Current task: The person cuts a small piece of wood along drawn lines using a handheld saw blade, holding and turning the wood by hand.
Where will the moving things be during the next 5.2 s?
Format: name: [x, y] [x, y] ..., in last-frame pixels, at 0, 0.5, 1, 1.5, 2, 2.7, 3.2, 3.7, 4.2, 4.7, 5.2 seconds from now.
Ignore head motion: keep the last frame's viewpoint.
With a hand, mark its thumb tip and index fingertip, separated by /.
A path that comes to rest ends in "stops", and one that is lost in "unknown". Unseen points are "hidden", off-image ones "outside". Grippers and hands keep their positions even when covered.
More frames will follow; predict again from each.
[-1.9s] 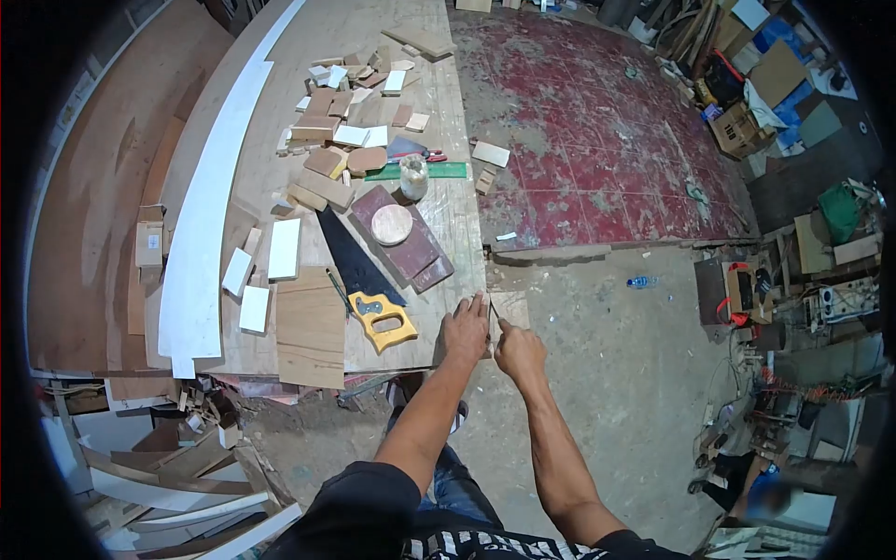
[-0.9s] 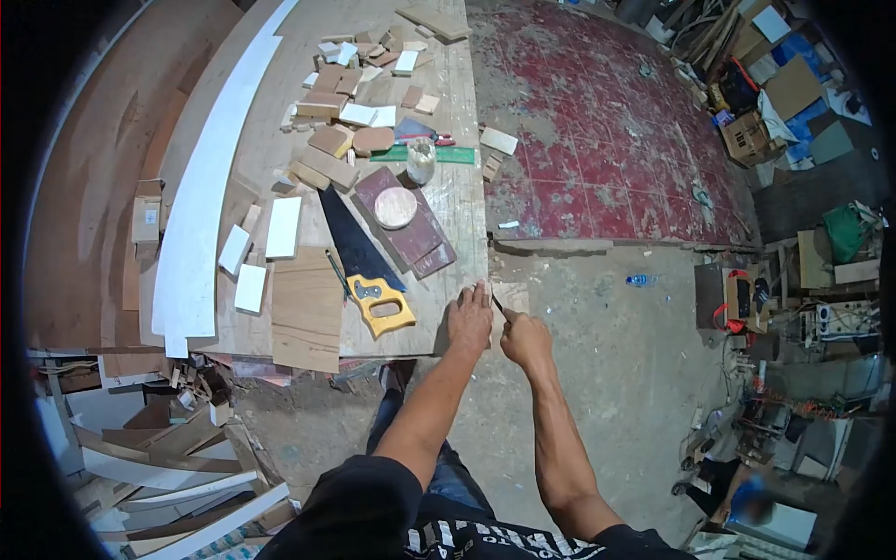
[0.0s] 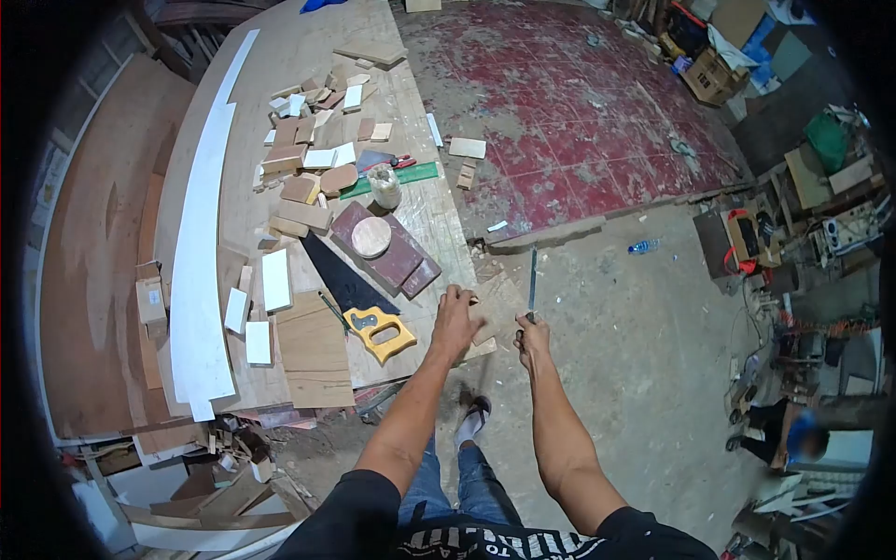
thin handheld saw blade: [532, 283] [529, 284] [523, 290] [523, 285] [529, 299] [510, 323] [501, 337] [500, 324] stops
small plywood piece with drawn lines: [494, 308] [492, 320] [491, 320] [483, 322] [482, 322] [483, 322] [480, 318] [482, 320] stops
left hand: [477, 322]/[468, 299] [467, 324]/[464, 311] [484, 350]/[475, 316] [474, 348]/[462, 318] [467, 333]/[472, 308] [480, 346]/[482, 303] [479, 346]/[485, 306] stops
right hand: [517, 313]/[521, 319] [516, 319]/[522, 323] [510, 324]/[517, 327] [512, 321]/[517, 322] [516, 337]/[520, 339] [519, 356]/[520, 344] [510, 361]/[512, 345] [515, 351]/[510, 337] [506, 340]/[505, 332] [510, 336]/[503, 322] [511, 335]/[498, 327]

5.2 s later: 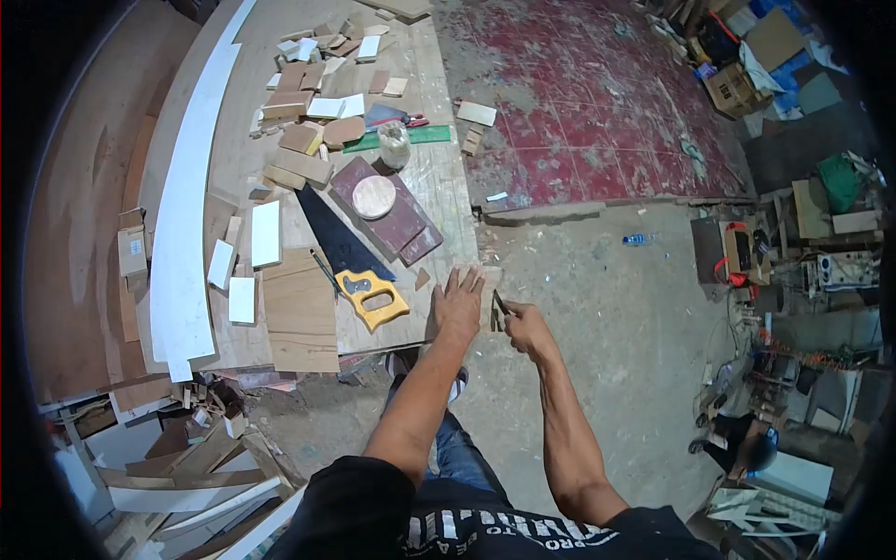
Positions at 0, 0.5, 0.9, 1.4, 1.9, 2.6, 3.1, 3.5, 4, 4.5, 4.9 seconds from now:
thin handheld saw blade: [500, 302] [504, 309] [500, 304] [500, 305] [499, 308] [496, 304] [497, 303] [486, 278] stops
left hand: [468, 317]/[480, 276] [471, 317]/[481, 277] [470, 319]/[481, 275] [470, 315]/[482, 273] [469, 319]/[484, 280] [469, 320]/[484, 279] [469, 315]/[483, 274] [466, 301]/[471, 259] stops
right hand: [509, 316]/[496, 306] [508, 322]/[500, 309] [502, 315]/[499, 307] [501, 320]/[500, 306] [505, 320]/[500, 311] [501, 320]/[497, 311] [498, 319]/[497, 307] [490, 292]/[486, 285] [497, 302]/[488, 286] [495, 302]/[488, 281] [498, 311]/[492, 290]

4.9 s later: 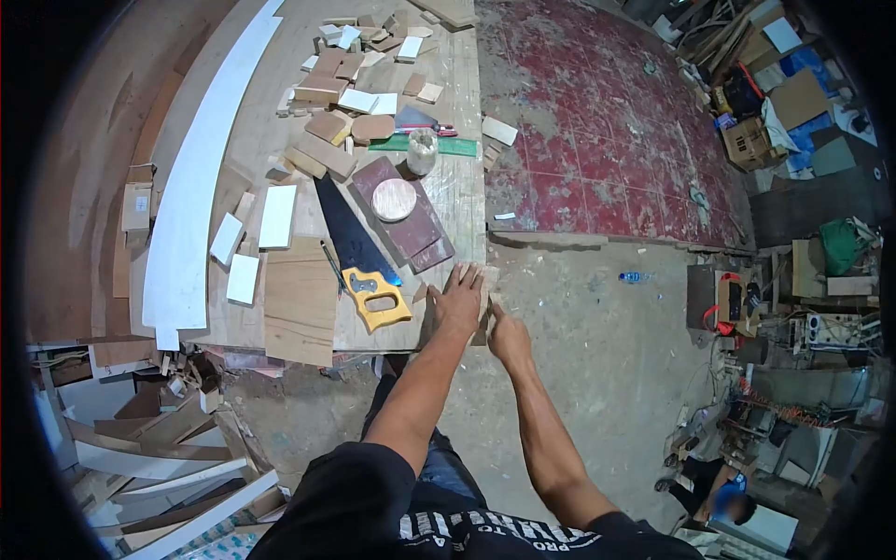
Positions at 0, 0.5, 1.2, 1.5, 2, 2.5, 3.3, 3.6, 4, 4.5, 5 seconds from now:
thin handheld saw blade: [491, 301] [491, 305] [491, 299] [509, 314] [564, 355] [517, 331] [510, 284] [494, 284] [503, 295] [548, 276] [571, 278]
small plywood piece with drawn lines: hidden hidden hidden [481, 302] [482, 316] [490, 314] [490, 304] [492, 305] [491, 310] [491, 308] [506, 323]
right hand: [498, 330]/[495, 309] [497, 326]/[492, 310] [502, 317]/[495, 310] [535, 346]/[528, 332] [557, 399]/[568, 377] [506, 370]/[518, 346] [503, 317]/[506, 313] [486, 316]/[488, 312] [504, 332]/[504, 316] [529, 326]/[537, 317] [522, 322]/[534, 318]

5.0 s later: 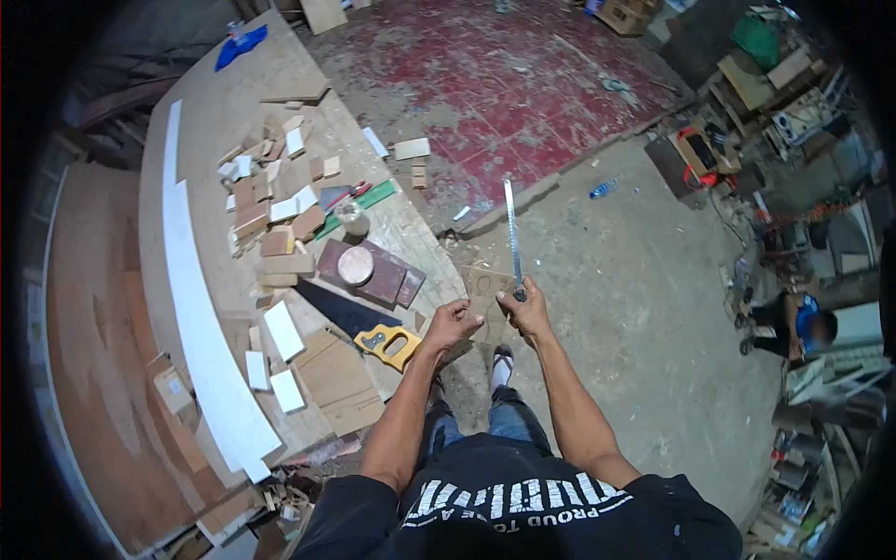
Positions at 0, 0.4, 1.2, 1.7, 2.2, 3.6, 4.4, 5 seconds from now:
thin handheld saw blade: [514, 238] [502, 220] [459, 235] [475, 238] [493, 239] [540, 295] [490, 308] [478, 312]
small plywood piece with drawn lines: [487, 304] [489, 294] [478, 316] [479, 313] [478, 315] [462, 313] stops
left hand: [478, 309]/[478, 307] [470, 294]/[473, 297] [433, 293]/[433, 286] [446, 303]/[448, 296] [458, 299]/[453, 291] [448, 313]/[431, 308] [465, 337]/[459, 293] [464, 336]/[454, 290]
right hand: [497, 296]/[506, 286] [504, 278]/[505, 266] [481, 290]/[480, 276] [486, 290]/[487, 280] [491, 296]/[497, 290] [551, 337]/[545, 327] [517, 351]/[509, 324] [504, 362]/[499, 335]

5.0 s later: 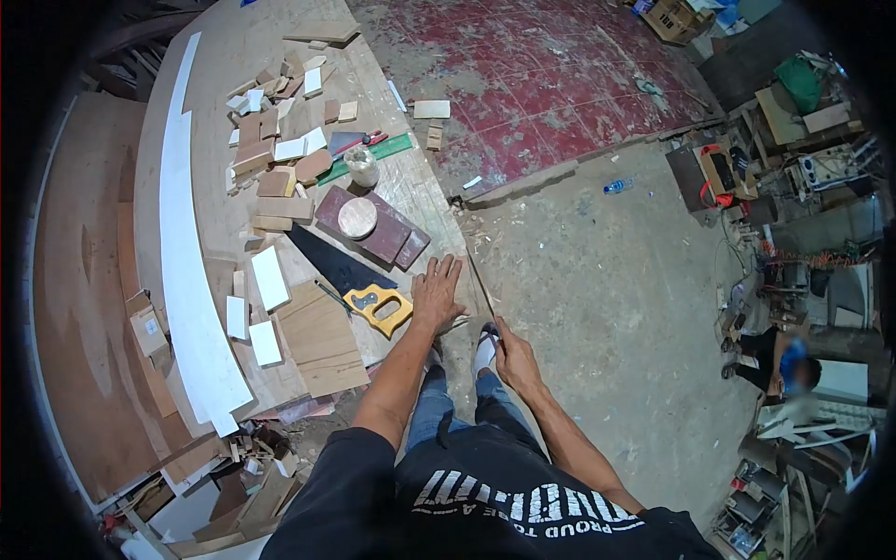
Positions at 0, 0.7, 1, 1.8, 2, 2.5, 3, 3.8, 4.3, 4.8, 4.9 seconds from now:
thin handheld saw blade: [482, 287] [485, 290] [487, 291] [484, 283] [484, 281] [485, 285] [483, 285] [485, 274] [485, 268] stops
left hand: [461, 310]/[459, 260] [459, 310]/[469, 258] [460, 311]/[470, 258] [462, 308]/[465, 280] [463, 313]/[464, 289] [458, 304]/[471, 258] stops
right hand: [501, 345]/[500, 315] [494, 350]/[495, 320] [496, 350]/[495, 321] [495, 340]/[494, 309] [497, 339]/[496, 309] [492, 341]/[492, 312] [487, 341]/[488, 310] [490, 326]/[492, 297] [487, 323]/[491, 294] [485, 314]/[488, 288] [483, 309]/[488, 282]

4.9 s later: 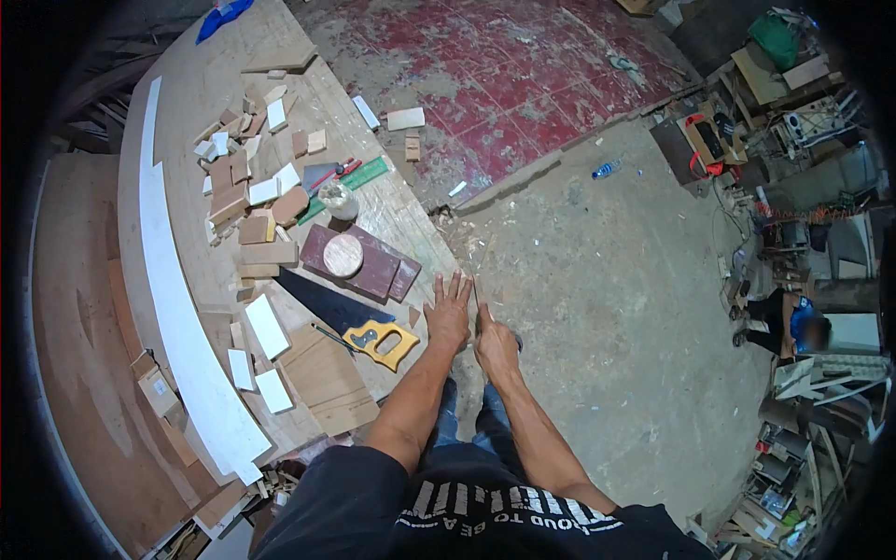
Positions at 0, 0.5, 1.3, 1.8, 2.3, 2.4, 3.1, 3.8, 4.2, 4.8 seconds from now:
thin handheld saw blade: [477, 290] [475, 279] [484, 297] [493, 264] [474, 281] [475, 283] [502, 232] [508, 224] [480, 292] [477, 295]
right hand: [485, 332]/[486, 304] [474, 318]/[481, 289] [501, 335]/[496, 307] [511, 314]/[509, 286] [498, 325]/[494, 300] [493, 323]/[488, 300] [503, 266]/[507, 264] [510, 264]/[506, 271] [494, 332]/[495, 310] [493, 345]/[491, 319]

